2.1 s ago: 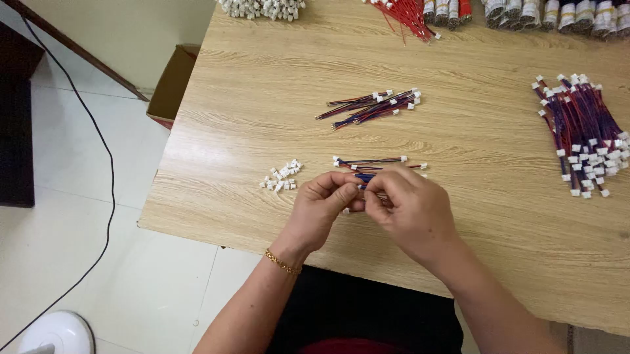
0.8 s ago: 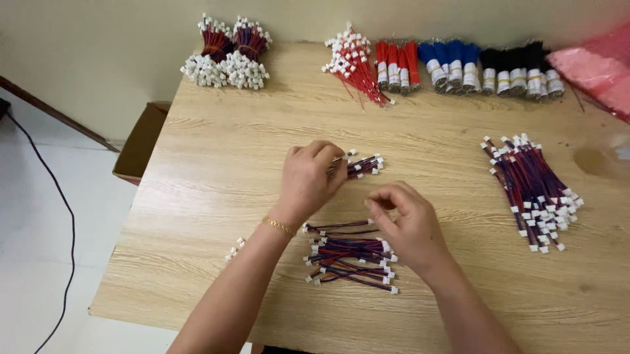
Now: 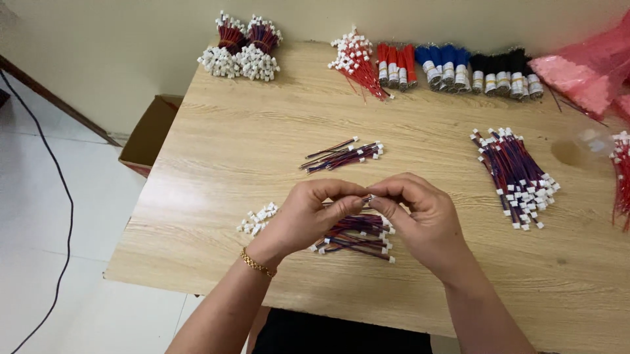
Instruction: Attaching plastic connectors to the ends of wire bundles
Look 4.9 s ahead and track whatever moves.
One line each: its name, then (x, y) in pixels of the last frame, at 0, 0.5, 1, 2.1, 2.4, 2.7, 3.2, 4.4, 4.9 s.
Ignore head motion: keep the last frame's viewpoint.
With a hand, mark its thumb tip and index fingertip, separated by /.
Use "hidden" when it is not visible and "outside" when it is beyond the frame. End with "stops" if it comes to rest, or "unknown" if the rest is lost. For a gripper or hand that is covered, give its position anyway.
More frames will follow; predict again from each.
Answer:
red, blue and black wire bundle: (356, 201) (363, 197) (349, 214) (345, 210) (345, 209) (346, 208) (346, 211) (345, 214) (341, 216)
left hand: (363, 201)/(370, 195) (324, 204)/(326, 204) (344, 220)/(345, 218) (336, 209)/(338, 209) (336, 207)/(341, 208) (336, 206)/(342, 207) (335, 210)/(342, 209) (338, 211)/(341, 214) (332, 207)/(337, 214)
right hand: (372, 198)/(372, 189) (399, 192)/(404, 182) (355, 220)/(352, 221) (354, 212)/(348, 205) (351, 213)/(348, 213) (352, 215)/(350, 216) (351, 217)/(350, 215) (352, 220)/(350, 221) (346, 220)/(344, 218)

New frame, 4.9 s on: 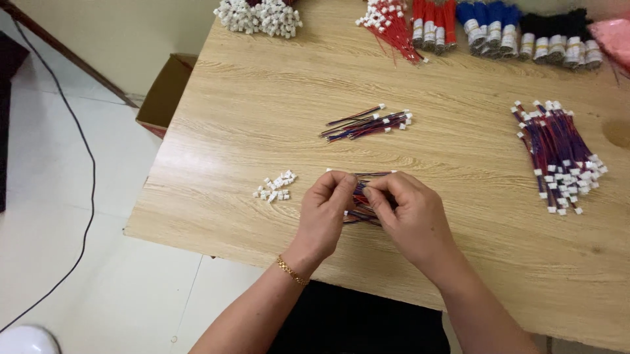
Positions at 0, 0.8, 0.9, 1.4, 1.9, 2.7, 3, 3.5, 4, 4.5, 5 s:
white plastic connector: hidden hidden hidden (350, 186) (356, 193) (359, 196) (359, 197) (355, 186) (357, 188) (358, 190) hidden
left hand: (353, 177)/(358, 185) (294, 180)/(291, 175) (295, 180)/(293, 176) (344, 184)/(349, 177) (349, 188)/(357, 184) (354, 192)/(360, 187) (357, 193)/(363, 188) (350, 181)/(357, 179) (353, 183)/(359, 181) (354, 188)/(359, 184) (359, 190)/(364, 186)
right hand: (368, 191)/(366, 189) (367, 193)/(366, 194) (369, 193)/(368, 194) (370, 201)/(368, 199) (371, 204)/(370, 203) (367, 199)/(369, 204) (367, 198)/(367, 203) (368, 205)/(366, 202) (373, 195)/(375, 198) stops

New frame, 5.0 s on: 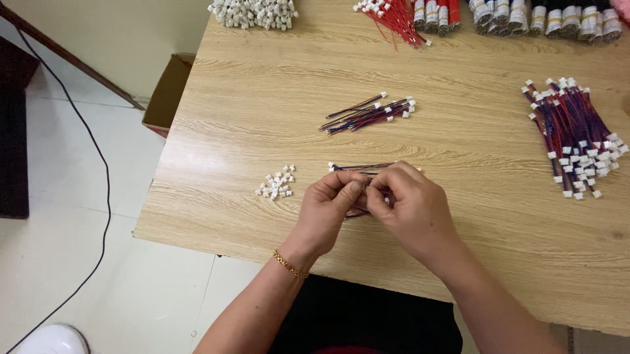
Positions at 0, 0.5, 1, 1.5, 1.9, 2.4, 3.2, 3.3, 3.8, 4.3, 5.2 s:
red, blue and black wire bundle: (355, 105) (367, 101) (372, 96) (390, 140) (407, 157) (381, 176) (385, 179) (385, 179) (386, 174) (387, 173) (372, 193)
left hand: (359, 184)/(365, 179) (365, 103)/(359, 94) (366, 97)/(361, 96) (399, 145)/(409, 127) (360, 161)/(363, 169) (377, 181)/(376, 181) (375, 181)/(376, 177) (375, 181)/(376, 177) (374, 174)/(377, 173) (372, 171)/(377, 170) (362, 191)/(363, 189)
right hand: (371, 186)/(375, 192) (366, 180)/(368, 172) (406, 139)/(406, 128) (416, 136)/(411, 134) (465, 144)/(456, 148) (390, 180)/(386, 176) (396, 182)/(394, 187) (397, 184)/(394, 188) (396, 178)/(395, 178) (396, 180)/(398, 179) (382, 199)/(380, 194)

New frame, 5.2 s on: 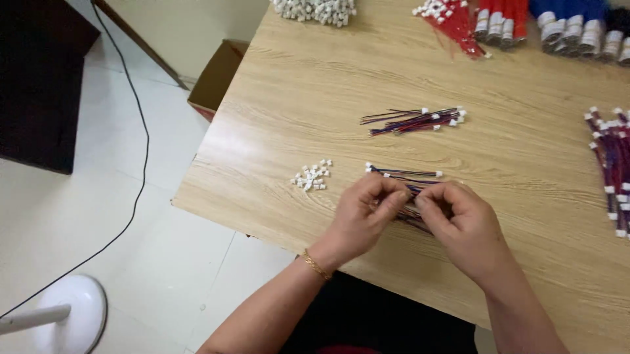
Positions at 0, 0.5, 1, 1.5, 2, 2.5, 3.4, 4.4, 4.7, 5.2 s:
red, blue and black wire bundle: (413, 196) (408, 193) (410, 190) (416, 194) (413, 195) (413, 185) (417, 187) (406, 182) (410, 182) hidden
white plastic connector: hidden hidden (392, 180) (400, 193) (402, 195) (406, 198) (404, 185) hidden hidden hidden
red, blue and black wire bundle: (393, 115) (393, 115) (393, 115) (393, 115) (393, 115) (393, 115) (393, 115) (393, 115) (420, 116) (455, 142)
left hand: (403, 192)/(404, 191) (331, 166)/(325, 160) (391, 186)/(391, 174) (396, 195)/(400, 185) (397, 196)/(401, 186) (405, 198)/(408, 189) (403, 188)/(407, 180) (412, 120)/(410, 109) (418, 113)/(416, 108) (461, 142)/(461, 140)
right hand: (421, 203)/(419, 198) (412, 198)/(412, 197) (416, 200)/(418, 201) (418, 203)/(418, 206) (416, 202)/(418, 207) (420, 199)/(422, 205) (422, 194)/(426, 196) (416, 186)/(412, 181) (418, 182)/(419, 176) (462, 147)/(463, 138)

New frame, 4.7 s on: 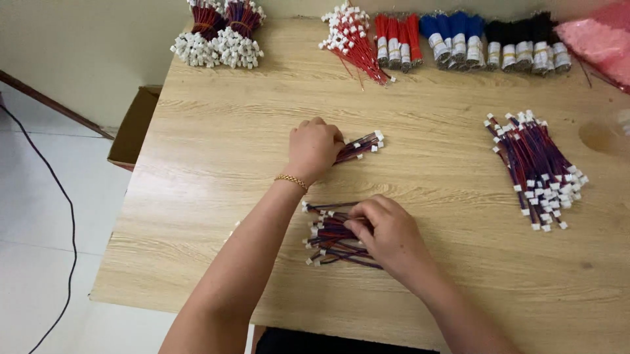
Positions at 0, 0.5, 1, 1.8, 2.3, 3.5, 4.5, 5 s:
red, blue and black wire bundle: (345, 147) (368, 187) (353, 242) (352, 236) (348, 242) (343, 236) stops
left hand: (341, 145)/(339, 140) (371, 189)/(369, 188) (359, 251)/(365, 235) (332, 239)/(333, 245) (344, 248)/(346, 245) (332, 233)/(336, 235) stops
right hand: (350, 221)/(350, 214) (374, 191)/(374, 180) (361, 241)/(359, 227) (371, 244)/(367, 227) (358, 251)/(357, 249) (352, 241)/(347, 235) (348, 243)/(351, 243) (347, 242)/(351, 241)

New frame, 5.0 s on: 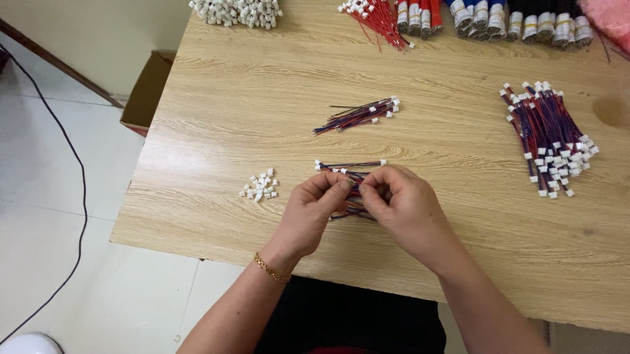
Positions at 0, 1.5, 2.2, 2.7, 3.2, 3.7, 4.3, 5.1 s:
red, blue and black wire bundle: (356, 184) (352, 190) (350, 195) (352, 195) (358, 191) (356, 191) (357, 193) (353, 189)
left hand: (348, 183)/(350, 185) (344, 190)/(346, 195) (277, 184)/(273, 181) (335, 190)/(336, 179) (343, 196)/(349, 184) (340, 196)/(346, 185) (344, 197)/(348, 189) (341, 190)/(347, 179)
right hand: (361, 188)/(365, 189) (362, 196)/(362, 197) (355, 200)/(356, 196) (358, 203)/(359, 201) (360, 202)/(364, 203) (356, 203)/(360, 205) (358, 204)/(360, 204) (354, 200)/(353, 195)

